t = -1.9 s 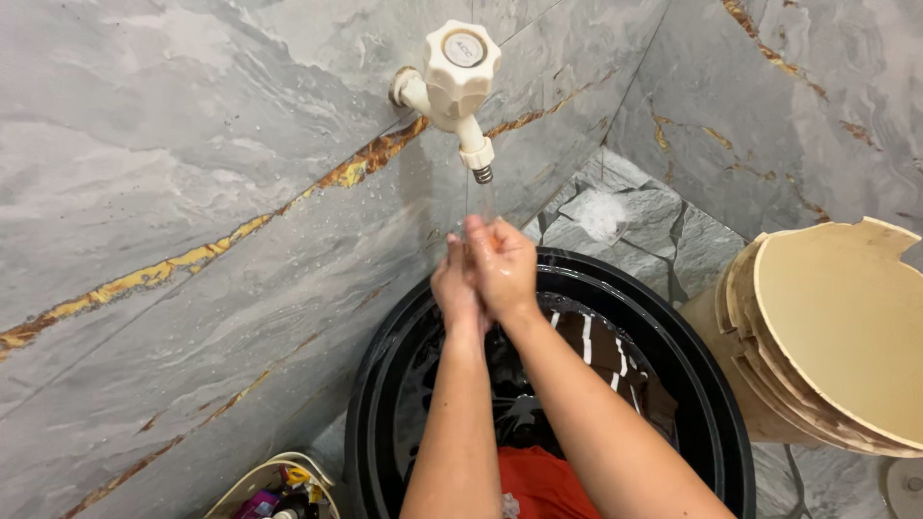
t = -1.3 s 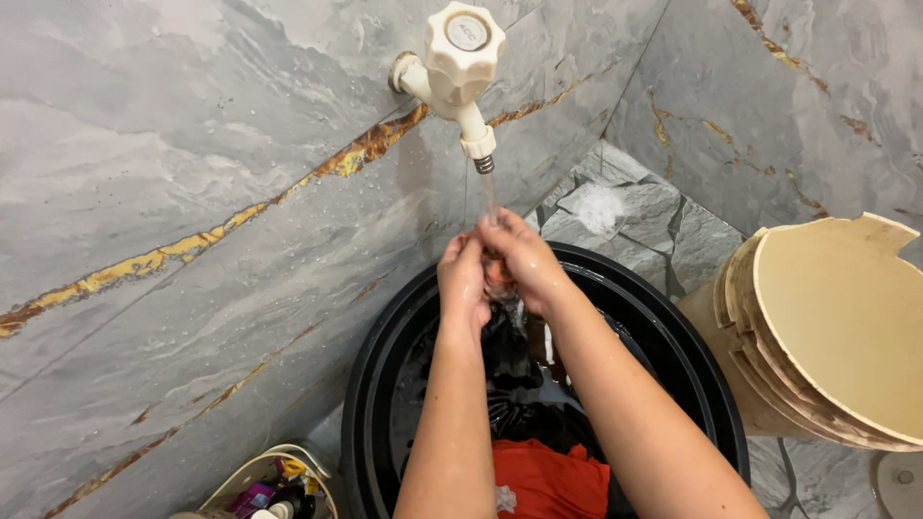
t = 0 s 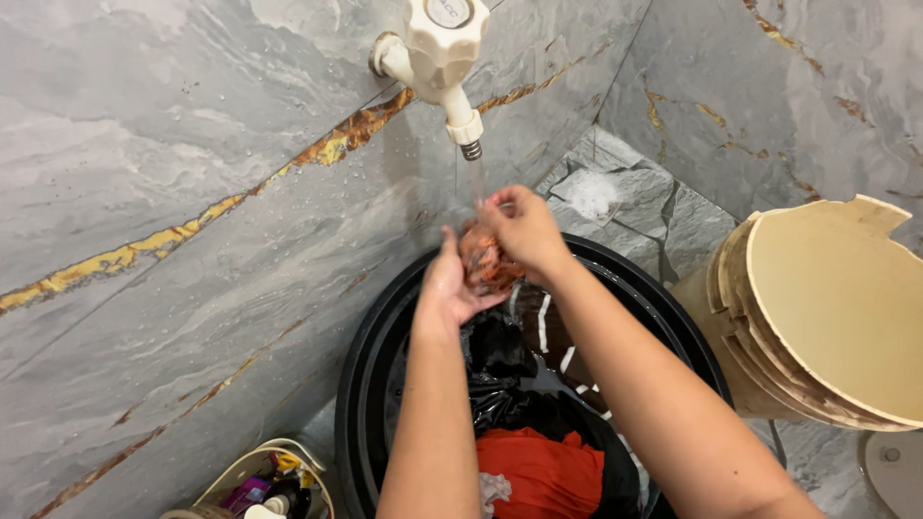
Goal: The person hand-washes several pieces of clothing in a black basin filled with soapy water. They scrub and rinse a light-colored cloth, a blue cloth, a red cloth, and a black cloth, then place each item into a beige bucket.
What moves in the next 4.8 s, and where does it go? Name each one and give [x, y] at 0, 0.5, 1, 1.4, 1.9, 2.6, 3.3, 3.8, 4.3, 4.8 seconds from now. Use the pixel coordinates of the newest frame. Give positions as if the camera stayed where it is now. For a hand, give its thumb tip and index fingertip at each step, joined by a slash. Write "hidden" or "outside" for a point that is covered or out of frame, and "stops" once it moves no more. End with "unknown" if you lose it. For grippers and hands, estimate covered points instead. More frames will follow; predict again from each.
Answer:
small orange patterned cloth: [486, 258] [475, 238] [518, 228] hidden hidden [797, 266] hidden hidden hidden hidden
pale pink cloth: [493, 489] [493, 489] [493, 489] [493, 489] [493, 489] [493, 489] [485, 415] [479, 350] [486, 268] [458, 257]
left hand: [446, 229]/[483, 241] [498, 214]/[488, 192] [550, 221]/[565, 207] [526, 220]/[530, 272] [495, 334]/[510, 350] [541, 389]/[483, 352] [505, 332]/[484, 311] [422, 280]/[424, 290] [427, 252]/[466, 271] [425, 251]/[450, 272]
right hand: [481, 206]/[487, 207] [500, 252]/[472, 243] [501, 285]/[486, 235] [493, 310]/[493, 300] [518, 427]/[524, 406] [840, 230]/[787, 262] [459, 488]/[449, 441] [500, 291]/[499, 285] [479, 208]/[467, 197] [415, 274]/[444, 289]

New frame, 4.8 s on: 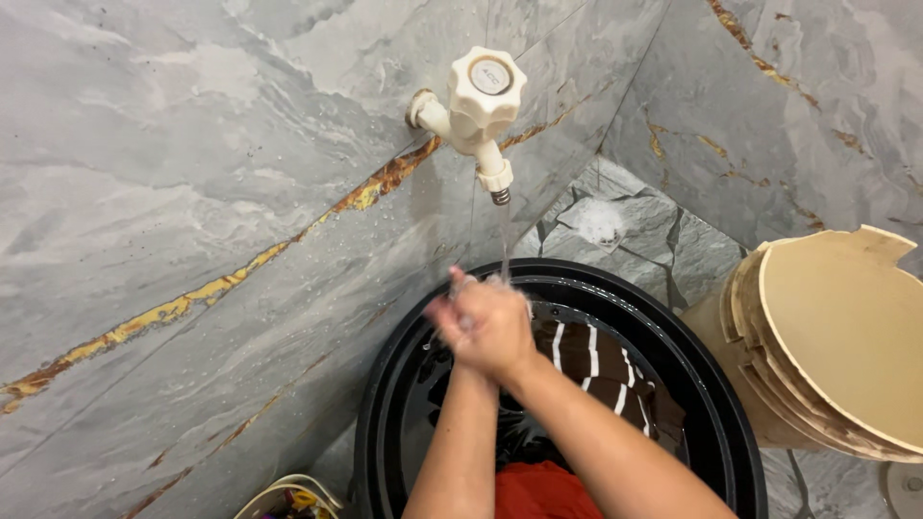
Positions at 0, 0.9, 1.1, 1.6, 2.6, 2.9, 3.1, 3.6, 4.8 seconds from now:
pale pink cloth: [483, 293] [507, 310] [499, 308] [494, 302] [490, 292] [516, 287] [494, 283] [497, 300] [492, 306]
left hand: [442, 282]/[469, 304] [462, 280]/[491, 278] [466, 272]/[488, 285] [452, 263]/[459, 268] [460, 281]/[486, 281] [466, 280]/[493, 288] [468, 270]/[492, 269] [457, 265]/[473, 273] [458, 262]/[462, 269]
right hand: [437, 308]/[466, 322] [441, 322]/[467, 332] [495, 246]/[502, 262] [508, 322]/[507, 306] [476, 273]/[477, 260] [448, 319]/[468, 323] [498, 257]/[511, 263] [491, 254]/[499, 265] [503, 281]/[482, 280]

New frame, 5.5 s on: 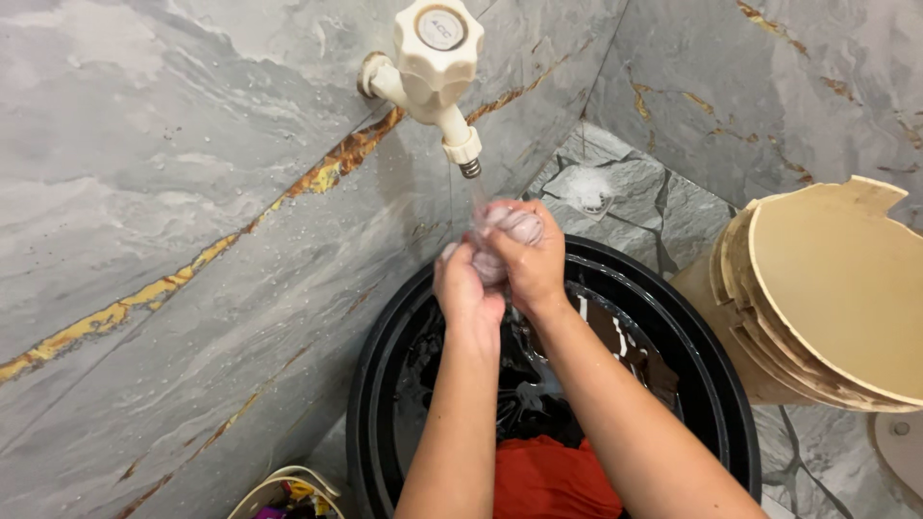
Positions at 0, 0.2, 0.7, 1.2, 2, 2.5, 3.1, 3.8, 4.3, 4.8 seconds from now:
pale pink cloth: [500, 242] [492, 244] [471, 253] [480, 273] [478, 269] [474, 274] [499, 254] [520, 252] [517, 276] [502, 254]
left hand: [469, 233]/[474, 232] [443, 231]/[464, 228] [434, 250]/[475, 248] [447, 247]/[439, 256] [450, 235]/[473, 240] [454, 253]/[474, 253] [477, 205]/[470, 203] [476, 208]/[501, 215] [475, 226]/[471, 243] [470, 211]/[488, 209]
right hand: [488, 230]/[500, 213] [481, 213]/[477, 219] [463, 259]/[461, 225] [500, 247]/[507, 231] [490, 230]/[499, 244] [446, 257]/[458, 276] [500, 301]/[495, 283] [515, 212]/[527, 216] [537, 242]/[523, 238] [495, 203]/[508, 202]

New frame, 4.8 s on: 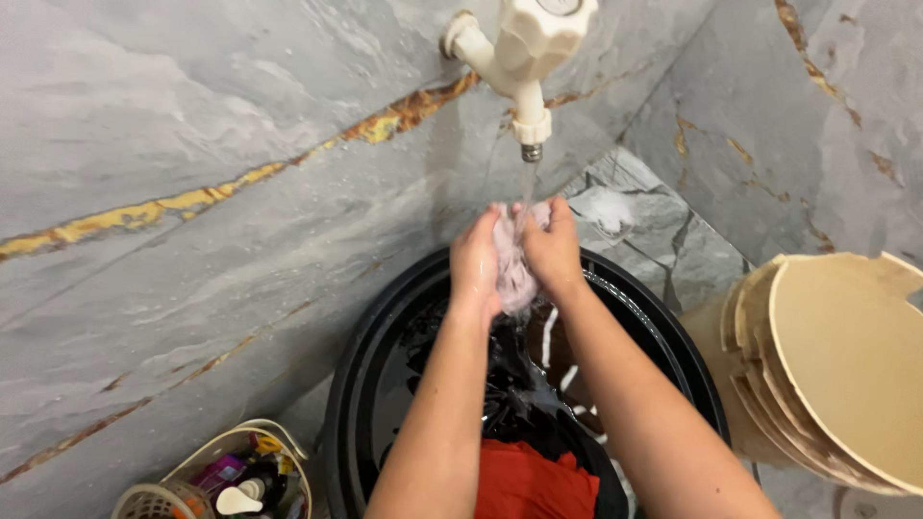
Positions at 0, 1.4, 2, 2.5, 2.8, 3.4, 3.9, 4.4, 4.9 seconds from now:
pale pink cloth: [513, 259] [512, 266] [522, 258] [492, 252] [505, 237] [501, 257] [514, 281] [506, 270] [525, 307]
white faucet knob: [548, 17] hidden hidden hidden hidden hidden hidden [515, 29] outside
left hand: [492, 209]/[511, 212] [486, 201]/[487, 215] [513, 179]/[534, 205] [467, 220]/[501, 230] [476, 229]/[501, 226] [472, 232]/[494, 246] [527, 240]/[512, 232] [511, 224]/[481, 218] [542, 250]/[511, 245]
right hand: [518, 208]/[530, 210] [531, 214]/[516, 214] [537, 222]/[504, 227] [475, 263]/[483, 255] [485, 227]/[492, 240] [490, 234]/[487, 251] [577, 134]/[580, 107] [477, 26]/[493, 10] [569, 296]/[545, 310]

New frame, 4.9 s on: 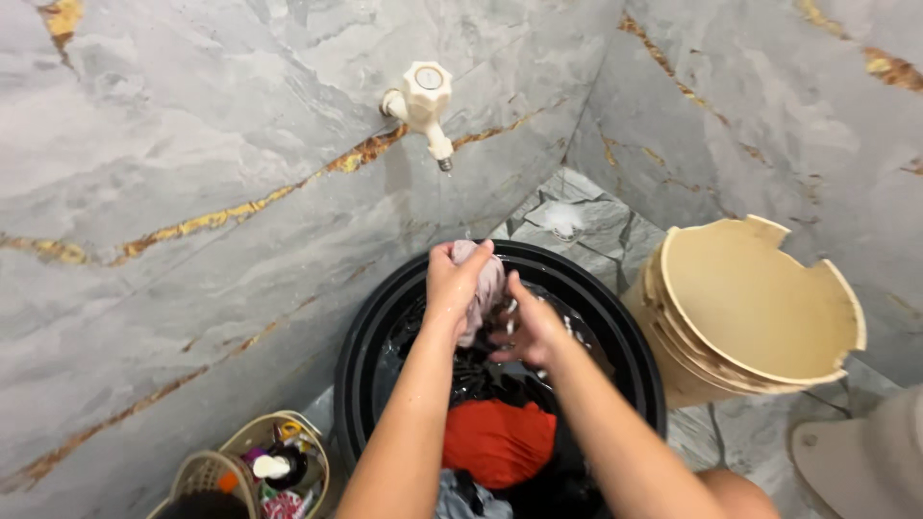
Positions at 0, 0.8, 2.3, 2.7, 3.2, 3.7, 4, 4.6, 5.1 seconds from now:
pale pink cloth: [482, 287] [515, 325] hidden hidden hidden hidden hidden hidden hidden
light blue cloth: [472, 499] [472, 499] [472, 499] [472, 499] [469, 478] [515, 335] [516, 284] [521, 329] [521, 329]
left hand: [485, 241]/[468, 244] [534, 320]/[511, 302] [489, 265]/[482, 270] [478, 265]/[459, 253] [481, 285]/[462, 262] [468, 329]/[465, 327] [437, 266]/[434, 273] [450, 296]/[428, 267] [435, 297]/[413, 269]
right hand: [514, 276]/[504, 294] [541, 300]/[502, 307] [605, 296]/[608, 294] [568, 358]/[559, 334] [485, 473]/[470, 458] [568, 319]/[560, 297] [610, 291]/[613, 289] [399, 416]/[386, 398] [427, 453]/[443, 438]

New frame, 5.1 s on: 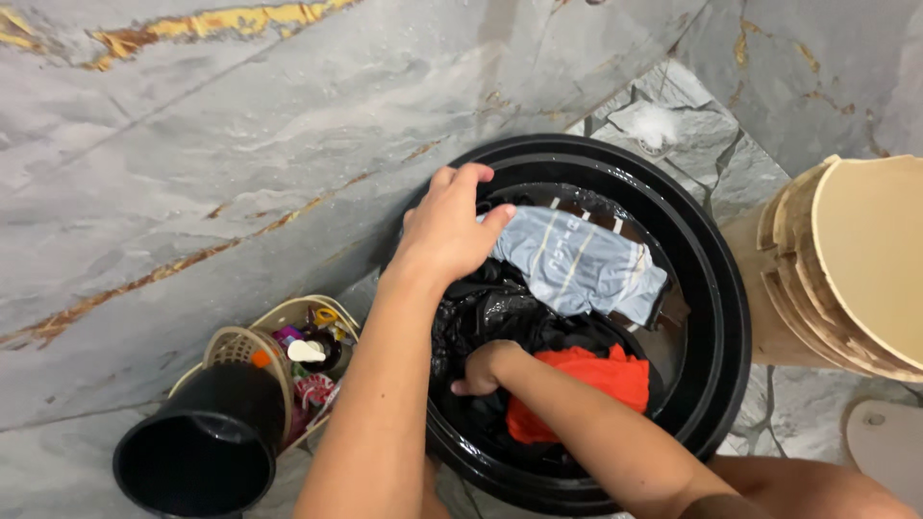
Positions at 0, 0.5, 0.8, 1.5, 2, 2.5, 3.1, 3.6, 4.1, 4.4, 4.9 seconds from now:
small black cloth: hidden hidden hidden hidden [575, 210] [550, 256] [496, 289] [510, 273] [513, 246] [509, 259] [508, 269]
left hand: [507, 215]/[481, 176] [524, 217]/[500, 178] [537, 220]/[515, 185] [502, 218]/[482, 183] [525, 219]/[514, 203] [520, 274]/[511, 223] [480, 290]/[469, 270] [499, 247]/[497, 248] [510, 236]/[518, 233] [492, 221]/[502, 236] [479, 283]/[465, 269]
right hand: [456, 385]/[472, 371] [468, 340]/[475, 331] [434, 328]/[434, 308] [473, 289]/[467, 282] [616, 195]/[633, 184] [592, 257]/[598, 253] [512, 299]/[507, 264] [512, 296]/[521, 256] [473, 265]/[489, 261] [501, 241]/[506, 247] [517, 273]/[513, 248]

